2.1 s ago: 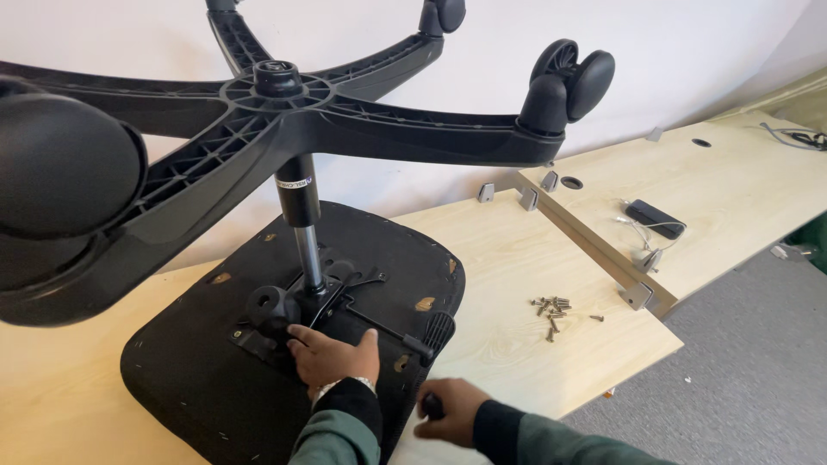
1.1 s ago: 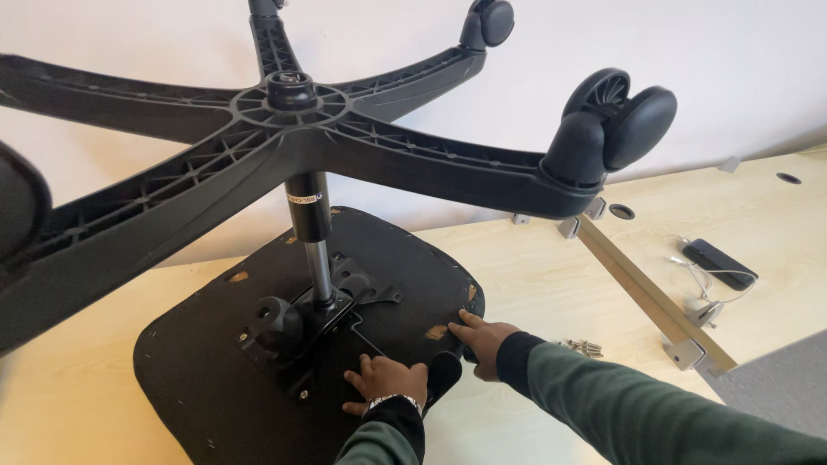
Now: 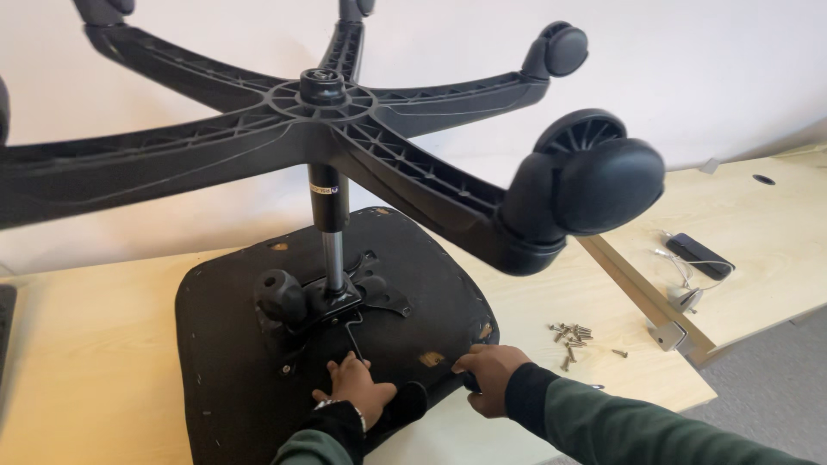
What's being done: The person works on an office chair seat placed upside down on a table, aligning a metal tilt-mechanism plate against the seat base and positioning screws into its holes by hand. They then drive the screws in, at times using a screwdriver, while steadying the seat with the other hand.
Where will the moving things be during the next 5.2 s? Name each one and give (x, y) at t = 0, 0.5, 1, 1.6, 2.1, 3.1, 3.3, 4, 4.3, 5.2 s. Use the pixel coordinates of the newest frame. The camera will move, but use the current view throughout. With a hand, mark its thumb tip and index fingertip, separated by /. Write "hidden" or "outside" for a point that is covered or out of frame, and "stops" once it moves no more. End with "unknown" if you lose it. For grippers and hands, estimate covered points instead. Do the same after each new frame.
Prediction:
black office chair with wheeled base: (331, 218) (314, 224) (319, 226) (312, 217) (303, 232) (321, 225) (325, 217) (333, 234) (351, 230) (354, 223)
black-handled screwdriver: (470, 381) (462, 369) hidden hidden hidden hidden hidden hidden (405, 369) (375, 406)
left hand: (389, 391)/(358, 365) (316, 392)/(292, 360) outside/(463, 379) outside/(424, 426) (409, 426)/(357, 371) (421, 446)/(371, 379) (397, 447)/(358, 379) (265, 368)/(247, 340) (268, 386)/(240, 359) (273, 388)/(247, 361)
right hand: (477, 397)/(459, 369) (453, 385)/(451, 353) (465, 383)/(458, 337) (461, 436)/(446, 367) (454, 345)/(458, 307) (454, 377)/(442, 315) (448, 391)/(445, 324) outside/(405, 436) (368, 385)/(426, 284) (352, 425)/(359, 382)

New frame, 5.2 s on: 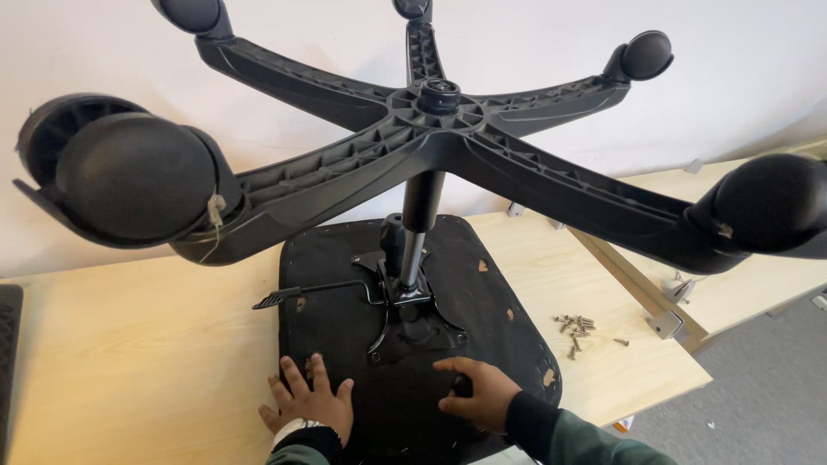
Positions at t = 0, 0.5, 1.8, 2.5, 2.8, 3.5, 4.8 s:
black-handled screwdriver: (461, 386) (448, 353) (409, 370) (384, 357) (388, 364) stops
small metal screw: hidden hidden (548, 316) (478, 335) (476, 340) (469, 349) (462, 330)
left hand: (346, 380)/(313, 357) (438, 375)/(426, 358) (428, 378)/(401, 373) (394, 389)/(357, 348) (391, 398)/(366, 351) (388, 395)/(362, 354) (390, 391)/(371, 359)
right hand: (446, 405)/(437, 366) (447, 354)/(448, 332) (546, 319)/(543, 313) (489, 340)/(478, 330) (488, 342)/(479, 329) (479, 345)/(470, 330) (463, 316)/(464, 325)

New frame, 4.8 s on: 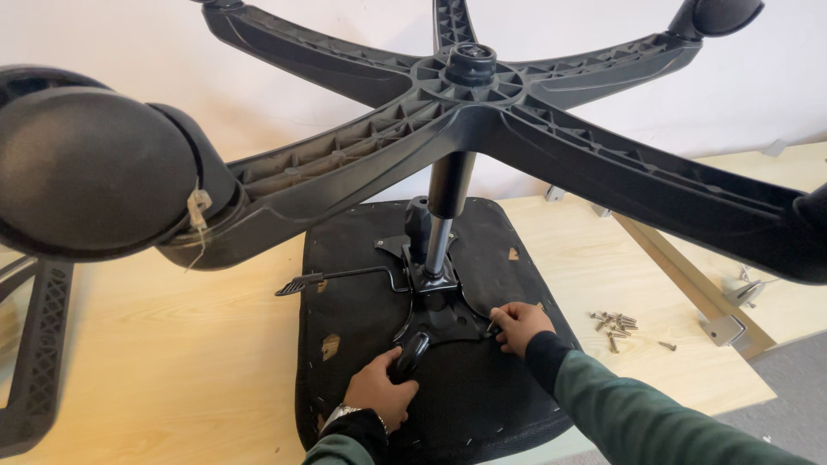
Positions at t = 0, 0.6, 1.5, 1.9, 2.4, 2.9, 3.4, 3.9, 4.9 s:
black-handled screwdriver: (408, 359) (406, 357) (406, 356) (407, 356) (453, 352) (545, 285) (541, 292) (537, 291) (515, 285)
left hand: (411, 386)/(394, 351) (409, 385)/(389, 346) (410, 386)/(389, 346) (409, 385)/(387, 346) (456, 378)/(438, 348) (445, 406)/(390, 345) (441, 403)/(386, 349) stops
right hand: (493, 311)/(493, 321) (488, 315)/(492, 326) (515, 331)/(502, 308) (511, 332)/(506, 311) (452, 372)/(463, 314) (546, 286)/(582, 235) (541, 293)/(570, 245) (539, 292)/(564, 245) (512, 282)/(522, 236)

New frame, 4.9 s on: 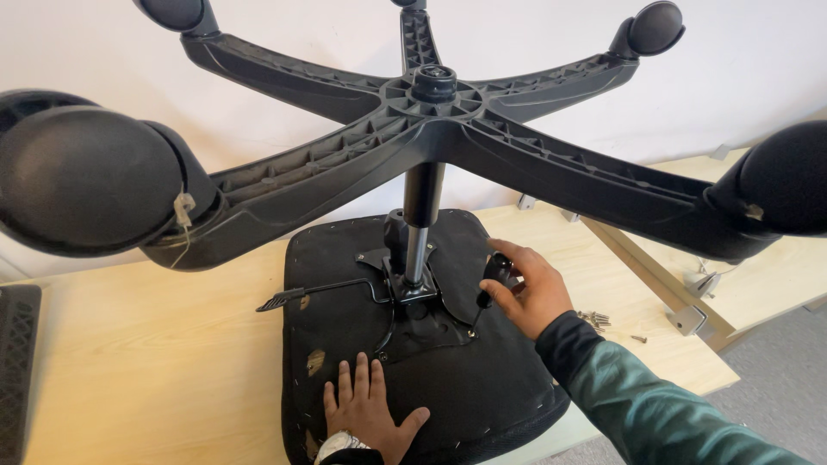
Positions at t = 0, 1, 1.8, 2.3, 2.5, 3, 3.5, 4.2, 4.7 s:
left hand: (424, 409)/(370, 363) (424, 407)/(370, 361) (407, 392)/(373, 354) (393, 385)/(372, 353) stops

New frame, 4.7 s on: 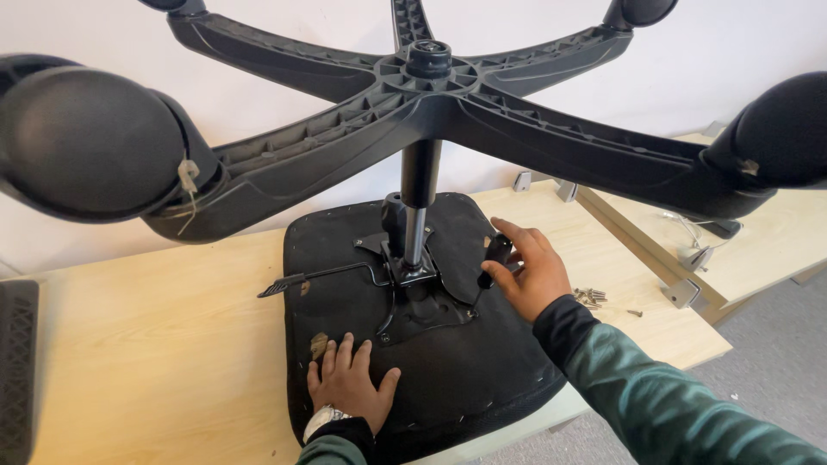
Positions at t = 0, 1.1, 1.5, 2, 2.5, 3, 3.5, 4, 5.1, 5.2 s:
black-handled screwdriver: (488, 270) (490, 266) (490, 264) (492, 263) (504, 264) (508, 267) (511, 267) (508, 268) (494, 270) (493, 269)
right hand: (489, 267)/(497, 222) (494, 262)/(506, 220) (494, 258)/(503, 222) (498, 251)/(496, 214) (509, 251)/(517, 211) (508, 265)/(524, 226) (512, 256)/(530, 217) (515, 262)/(523, 214) (504, 271)/(502, 216) (502, 267)/(503, 223)

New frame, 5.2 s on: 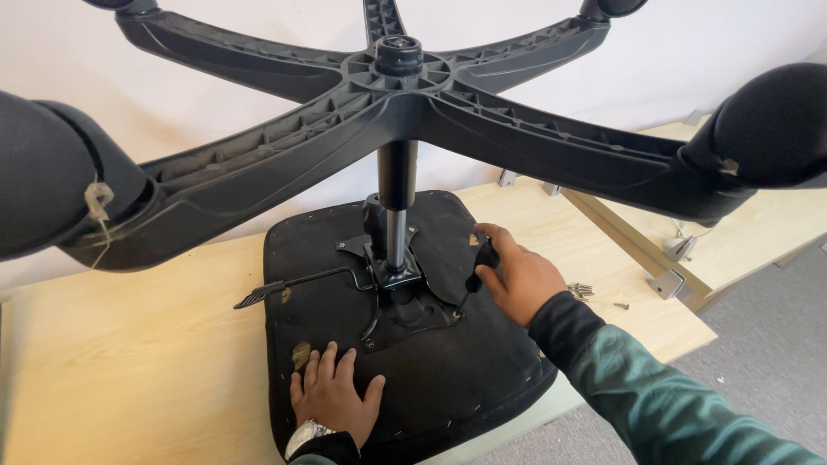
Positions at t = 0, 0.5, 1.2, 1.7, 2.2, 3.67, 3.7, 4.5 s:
right hand: (486, 272)/(487, 226) (478, 265)/(485, 218) (476, 263)/(481, 229) (478, 260)/(478, 220) (488, 256)/(495, 220) (481, 250)/(483, 218) (479, 250)/(476, 217) (469, 254)/(492, 232)

